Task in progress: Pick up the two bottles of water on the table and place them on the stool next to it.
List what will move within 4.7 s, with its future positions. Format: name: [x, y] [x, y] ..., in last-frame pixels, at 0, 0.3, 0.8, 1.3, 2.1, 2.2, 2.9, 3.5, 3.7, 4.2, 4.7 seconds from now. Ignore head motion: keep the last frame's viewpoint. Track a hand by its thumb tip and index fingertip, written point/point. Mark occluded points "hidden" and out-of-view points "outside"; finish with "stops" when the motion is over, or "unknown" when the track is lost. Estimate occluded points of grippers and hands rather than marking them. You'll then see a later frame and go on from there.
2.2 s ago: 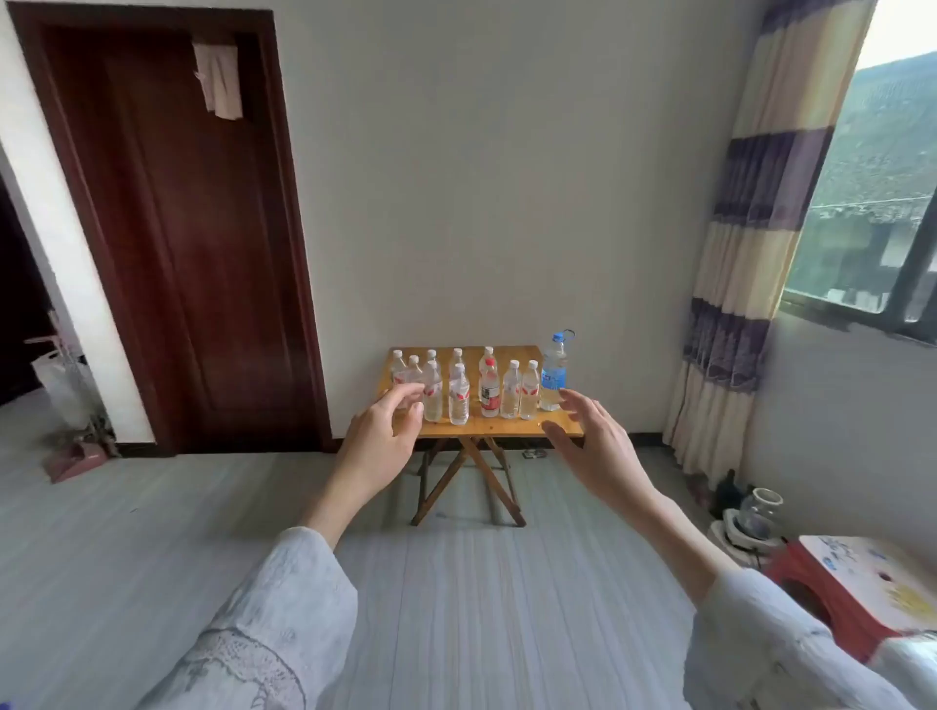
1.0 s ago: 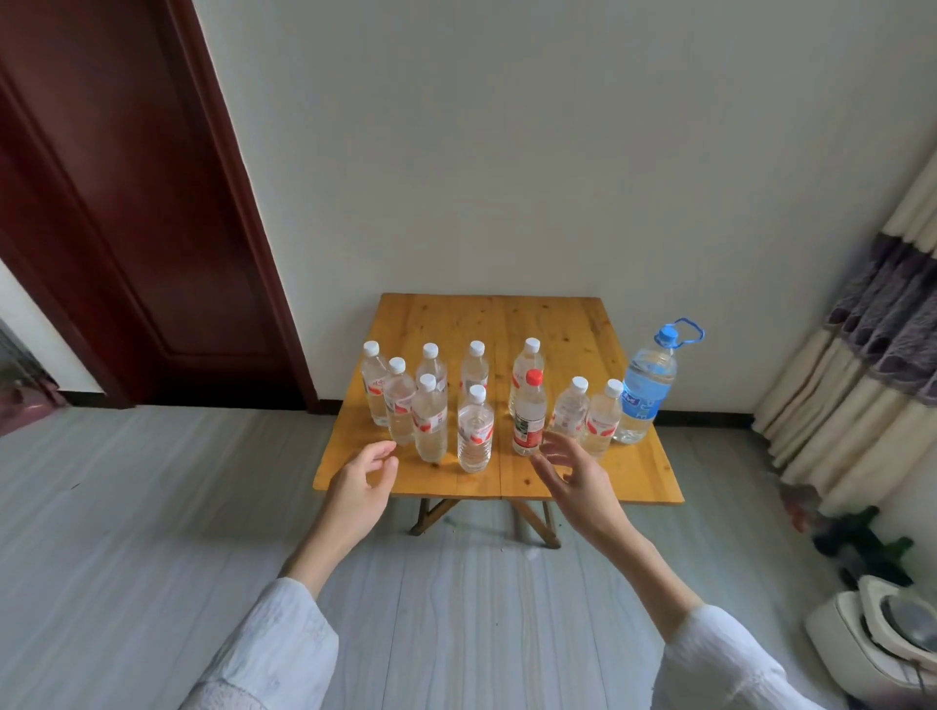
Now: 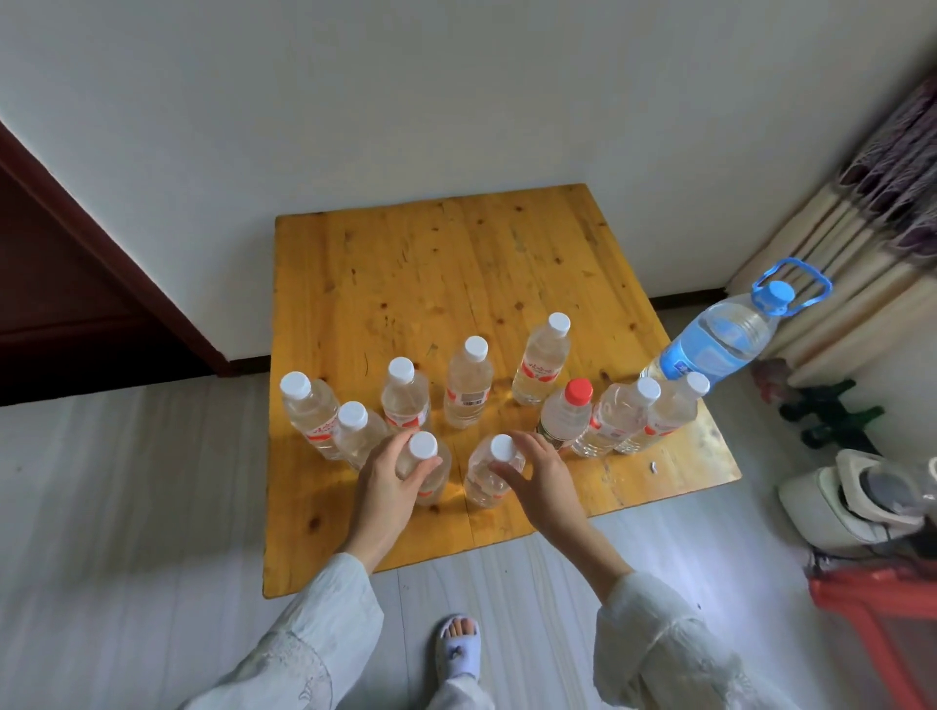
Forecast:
white-capped water bottle: [426, 468] [466, 494] outside outside hidden hidden hidden hidden hidden hidden hidden
white-capped water bottle: [490, 470] [539, 509] outside hidden hidden hidden hidden hidden hidden hidden hidden
left hand: [438, 458]/[429, 430] [488, 487]/[485, 463] outside unknown
right hand: [488, 463]/[503, 433] [565, 497]/[580, 473] outside unknown

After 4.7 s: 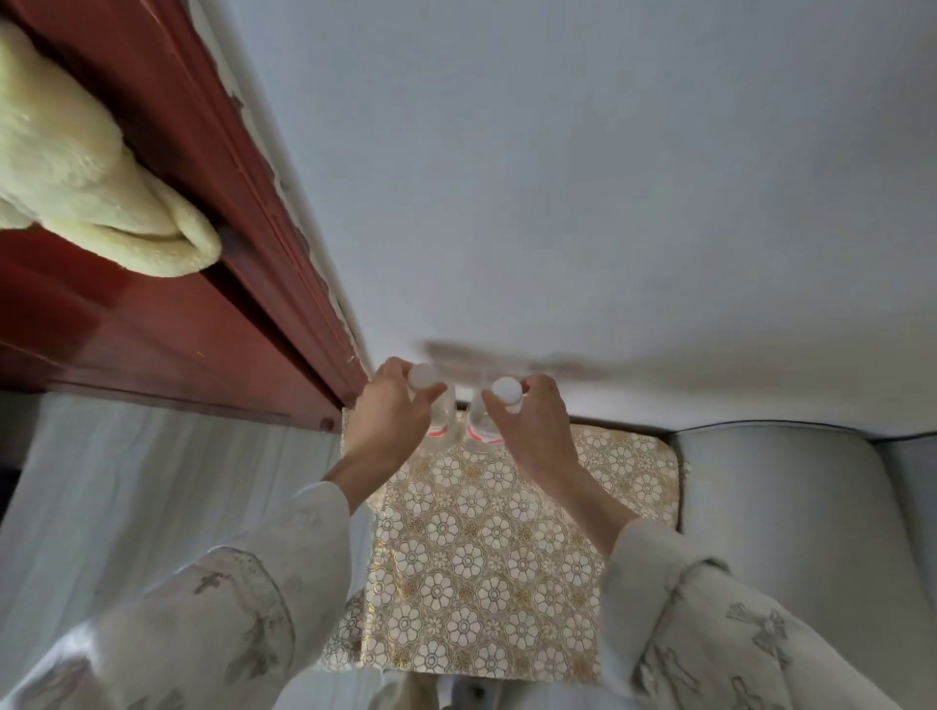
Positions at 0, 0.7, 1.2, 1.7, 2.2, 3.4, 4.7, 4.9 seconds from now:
left hand: [439, 380]/[415, 374] [434, 446]/[404, 411] outside unknown
right hand: [484, 390]/[515, 380] [472, 458]/[491, 427] outside unknown

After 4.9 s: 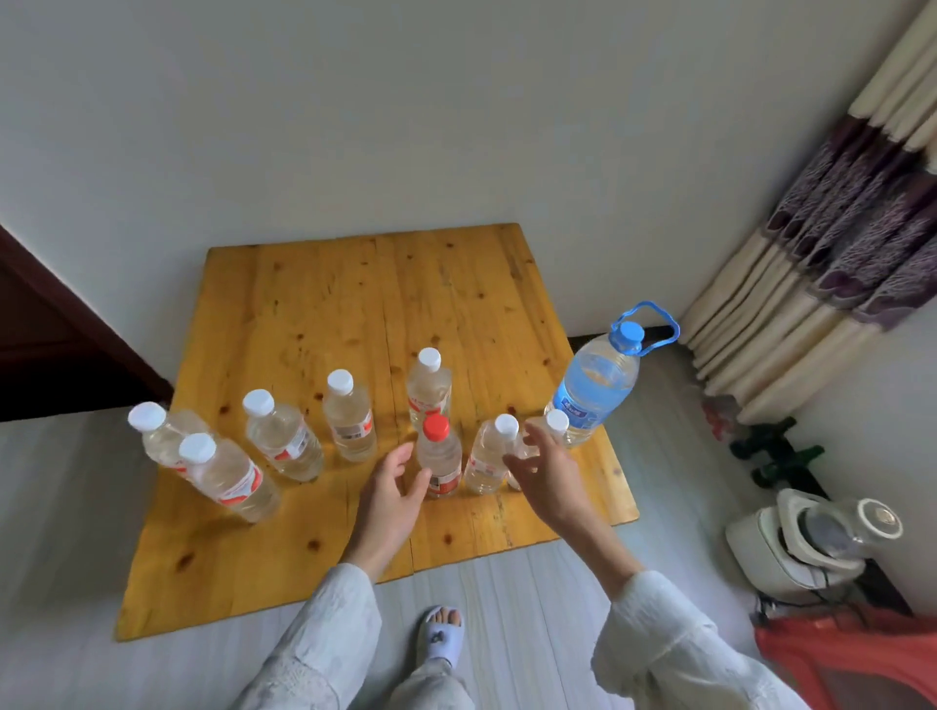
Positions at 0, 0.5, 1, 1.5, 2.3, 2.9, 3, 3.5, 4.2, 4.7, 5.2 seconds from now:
red-capped water bottle: [438, 455] [445, 449] [496, 537] outside hidden hidden hidden hidden hidden hidden hidden
white-capped water bottle: [490, 454] [490, 451] [559, 588] outside hidden hidden hidden hidden hidden hidden hidden
left hand: [427, 469]/[414, 442] [454, 440]/[450, 415] [519, 519]/[520, 496] outside unknown
right hand: [505, 454]/[520, 425] [490, 432]/[510, 419] [583, 582]/[612, 563] outside unknown

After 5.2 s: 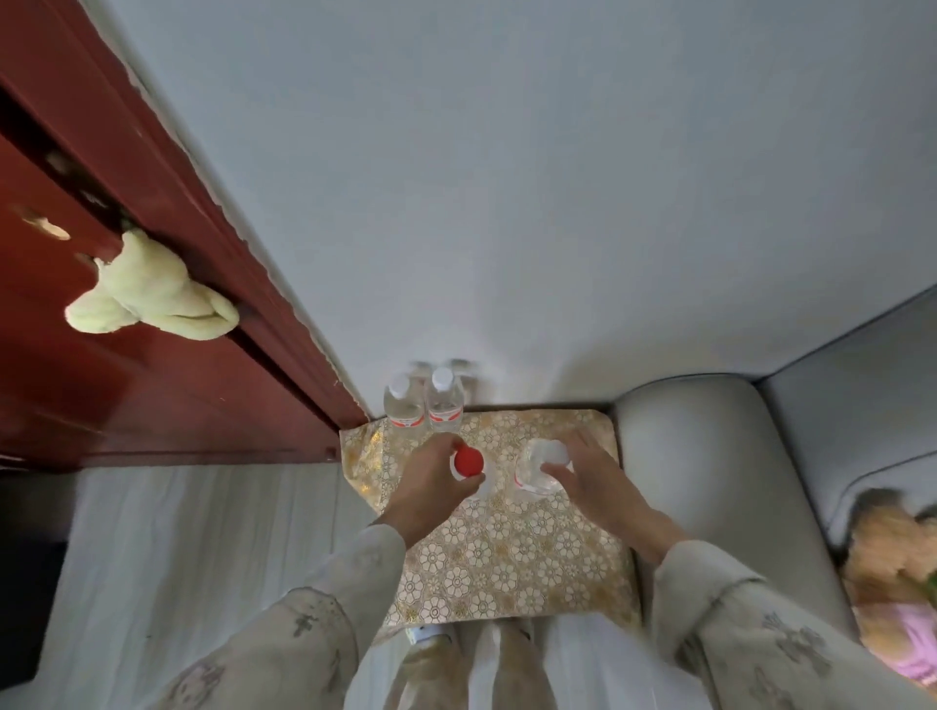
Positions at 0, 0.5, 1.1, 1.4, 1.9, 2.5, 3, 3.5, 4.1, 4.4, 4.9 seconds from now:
red-capped water bottle: [470, 471] [484, 397] [483, 393] [487, 396] [487, 396] hidden hidden hidden hidden hidden hidden
white-capped water bottle: [537, 467] [517, 396] [519, 390] [526, 392] [526, 392] hidden hidden hidden hidden hidden hidden
left hand: [483, 475]/[468, 445] [494, 391]/[485, 377] [489, 388]/[467, 364] [460, 480]/[442, 467] outside unknown
right hand: [542, 461]/[547, 444] [520, 385]/[521, 366] [525, 392]/[529, 369] [511, 468]/[511, 468] outside unknown

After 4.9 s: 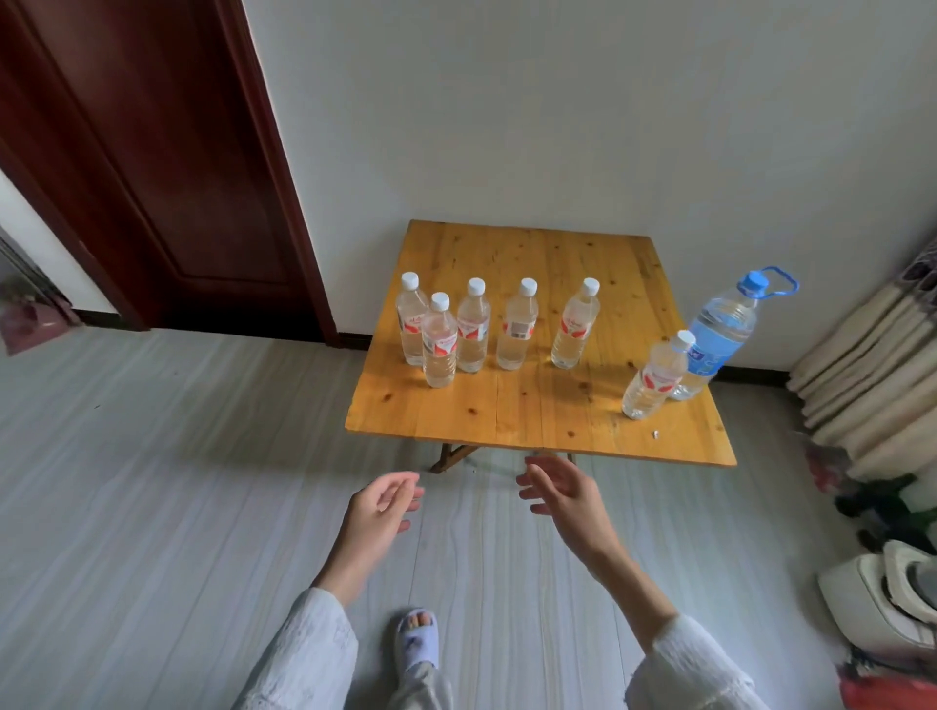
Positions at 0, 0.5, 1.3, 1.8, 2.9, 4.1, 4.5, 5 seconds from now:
white-capped water bottle: [439, 341] [439, 341] [440, 336] [441, 331] outside hidden hidden hidden
white-capped water bottle: [471, 326] [471, 326] [472, 322] [488, 330] outside hidden hidden hidden
left hand: [409, 480]/[422, 477] [419, 326]/[412, 313] [450, 310]/[441, 299] [447, 282]/[448, 278] outside unknown
right hand: [528, 467]/[521, 462] [487, 323]/[492, 322] [467, 298]/[475, 290] [486, 296]/[493, 292] outside unknown

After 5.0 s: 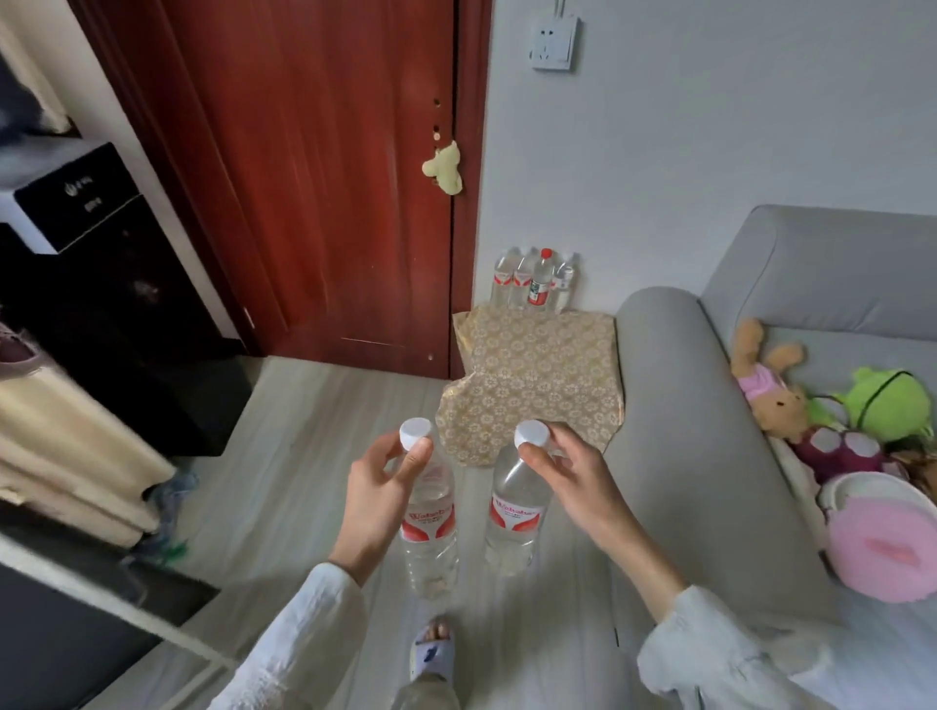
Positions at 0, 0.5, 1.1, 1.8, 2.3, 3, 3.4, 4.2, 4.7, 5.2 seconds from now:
white-capped water bottle: [427, 511] [499, 322] [582, 254] [581, 267] [589, 272] [585, 271] [585, 271] hidden hidden hidden
white-capped water bottle: [518, 499] [557, 324] [620, 267] [613, 276] [605, 277] [604, 276] [604, 276] hidden hidden hidden
left hand: [428, 438]/[428, 432] [506, 274]/[503, 281] [590, 238]/[583, 232] [584, 261]/[583, 256] [587, 268]/[586, 263] [586, 260]/[577, 259] [544, 291]/[541, 298] [402, 590]/[394, 590] outside unknown
right hand: [517, 445]/[513, 427] [563, 287]/[564, 276] [620, 242]/[622, 238] [615, 263]/[617, 259] [607, 266]/[605, 263] [608, 264]/[612, 264] [573, 262]/[567, 270] [375, 496]/[365, 507] outside unknown

